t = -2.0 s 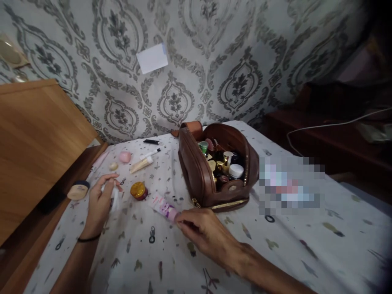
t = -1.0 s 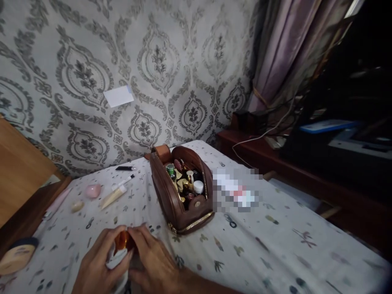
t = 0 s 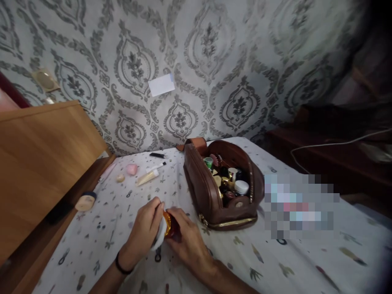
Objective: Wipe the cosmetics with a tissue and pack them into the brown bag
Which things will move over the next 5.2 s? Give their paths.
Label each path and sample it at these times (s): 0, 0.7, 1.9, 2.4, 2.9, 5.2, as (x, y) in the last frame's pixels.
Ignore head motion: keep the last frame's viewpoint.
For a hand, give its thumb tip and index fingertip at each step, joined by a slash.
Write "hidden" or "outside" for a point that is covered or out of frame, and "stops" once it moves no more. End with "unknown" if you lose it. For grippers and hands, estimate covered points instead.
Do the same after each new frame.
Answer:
red jar with gold lid: (170, 225) (169, 230) (164, 228) (164, 217) (177, 203) (163, 226)
white tissue: (160, 234) (157, 228) (152, 233) (162, 237) (169, 224) (152, 231)
left hand: (164, 203)/(159, 216) (160, 199)/(161, 200) (162, 197)/(168, 205) (172, 198)/(175, 205) (169, 187)/(174, 191) (155, 203)/(157, 206)
right hand: (170, 236)/(162, 211) (163, 244)/(159, 216) (156, 242)/(156, 213) (161, 236)/(160, 201) (174, 213)/(176, 188) (160, 236)/(159, 209)

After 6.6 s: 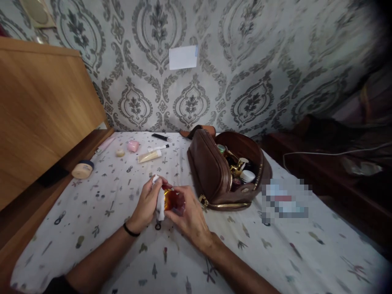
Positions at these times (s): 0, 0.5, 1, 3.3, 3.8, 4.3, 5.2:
red jar with gold lid: (173, 200) (170, 201) (172, 193) (233, 160) (232, 163) stops
white tissue: (160, 203) (160, 204) (166, 212) hidden hidden (178, 204) (125, 156)
left hand: (165, 177)/(166, 184) (164, 179)/(165, 185) (182, 204)/(172, 179) unknown
right hand: (167, 208)/(170, 189) (168, 209)/(165, 187) (177, 192)/(170, 191) (236, 165)/(236, 162) (240, 151)/(242, 160) (249, 141)/(270, 157) (167, 198)/(181, 211)

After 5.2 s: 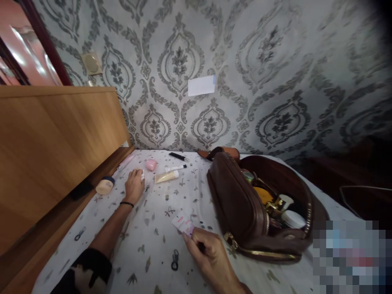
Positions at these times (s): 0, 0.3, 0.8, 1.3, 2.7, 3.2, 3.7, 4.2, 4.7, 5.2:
beige jar with navy lid: (105, 185) (112, 185) (125, 184) (188, 222) (185, 223) (193, 229) (186, 226) (197, 219) (193, 220) (197, 225)
white tissue: (142, 176) (138, 182) (127, 197) (189, 248) (180, 237) (187, 238) (170, 229) (198, 263) (200, 265) (191, 265)
left hand: (142, 177)/(143, 174) (114, 181)/(112, 176) (136, 186)/(129, 179) (197, 225)/(194, 213) (193, 201)/(195, 215) (199, 208)/(194, 210) (187, 202)/(183, 211) (207, 231)/(201, 208) (201, 227)/(201, 216) (198, 216)/(205, 209)
right hand: (185, 232)/(202, 252) (187, 234)/(204, 256) (190, 241)/(202, 262) (198, 252)/(192, 218) (193, 240)/(199, 211) (192, 243)/(198, 215) (190, 251)/(195, 218) (205, 232)/(202, 224) (209, 237)/(203, 219) (196, 242)/(204, 214)

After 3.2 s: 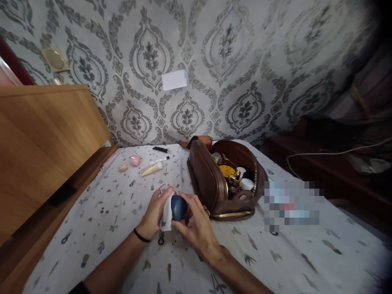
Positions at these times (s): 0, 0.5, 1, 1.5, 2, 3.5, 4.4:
beige jar with navy lid: (176, 208) (168, 208) (176, 200) (176, 201) (180, 205) (185, 200) (183, 206)
white tissue: (167, 212) (154, 210) (175, 228) (176, 229) (169, 231) (174, 235) (169, 233)
left hand: (174, 187)/(172, 190) (166, 185)/(164, 193) (181, 203)/(177, 188) (175, 201)/(178, 194) (172, 192)/(180, 188) (183, 203)/(177, 182) (169, 189)/(175, 193)
right hand: (172, 217)/(175, 194) (170, 222)/(173, 196) (180, 204)/(179, 200) (182, 207)/(179, 195) (175, 215)/(180, 192) (176, 206)/(183, 192) (170, 220)/(182, 191)

